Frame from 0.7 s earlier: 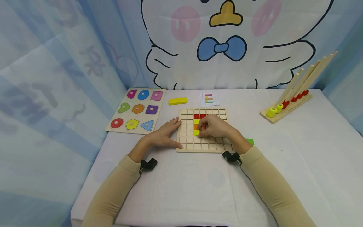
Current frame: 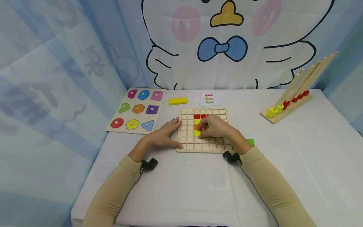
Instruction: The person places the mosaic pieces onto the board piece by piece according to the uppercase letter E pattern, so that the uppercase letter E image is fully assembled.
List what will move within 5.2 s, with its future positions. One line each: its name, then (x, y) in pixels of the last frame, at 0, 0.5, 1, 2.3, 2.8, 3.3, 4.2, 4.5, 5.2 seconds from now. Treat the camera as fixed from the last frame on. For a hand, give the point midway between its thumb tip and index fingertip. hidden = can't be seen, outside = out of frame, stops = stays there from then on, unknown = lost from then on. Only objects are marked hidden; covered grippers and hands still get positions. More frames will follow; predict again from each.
green square mosaic tile: hidden hidden (237, 140) (237, 140) (236, 140) (236, 135) (233, 125) (228, 123) (223, 122)
right hand: (199, 134) (201, 126) (213, 122) (233, 134) (235, 137) (235, 135) (233, 123) (230, 122) (225, 123)

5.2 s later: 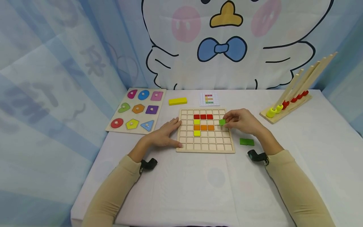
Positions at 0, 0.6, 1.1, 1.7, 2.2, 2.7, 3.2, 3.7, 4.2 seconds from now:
green square mosaic tile: (222, 122) (214, 122) (204, 121) (200, 128) (198, 136) (197, 139) stops
right hand: (224, 123) (216, 123) (207, 122) (202, 129) (200, 137) (200, 140) (200, 140) (200, 138) (206, 124)

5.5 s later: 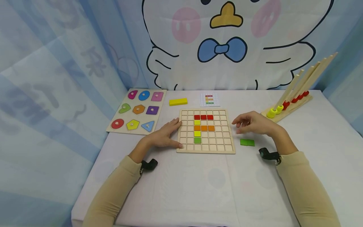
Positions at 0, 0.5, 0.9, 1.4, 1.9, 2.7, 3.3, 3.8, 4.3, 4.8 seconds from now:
green square mosaic tile: (244, 143) (244, 143) (243, 142) (242, 139) (240, 131) (231, 125) (226, 126) (221, 127) (213, 128) (207, 128)
right hand: (234, 128) (242, 138) (243, 141) (242, 139) (239, 128) (232, 124) (228, 126) (223, 128) (215, 129) (210, 129)

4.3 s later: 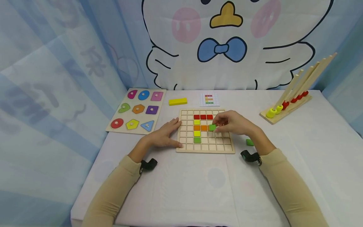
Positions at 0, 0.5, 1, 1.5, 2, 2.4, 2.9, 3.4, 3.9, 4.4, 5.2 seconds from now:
green square mosaic tile: (212, 127) (207, 128) (206, 132) (204, 138) stops
right hand: (215, 128) (209, 129) (208, 133) (207, 139) (207, 141) (207, 141) (207, 141) (207, 134) (215, 127) (230, 124) (240, 130)

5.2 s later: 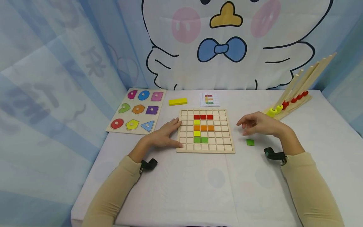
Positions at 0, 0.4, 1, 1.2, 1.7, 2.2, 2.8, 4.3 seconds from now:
green square mosaic tile: (250, 143) (250, 143) (249, 142) (249, 141) (245, 134) (238, 127) (231, 122) (212, 140)
right hand: (240, 130) (248, 140) (249, 142) (249, 141) (245, 134) (237, 125) (232, 122) (214, 141)

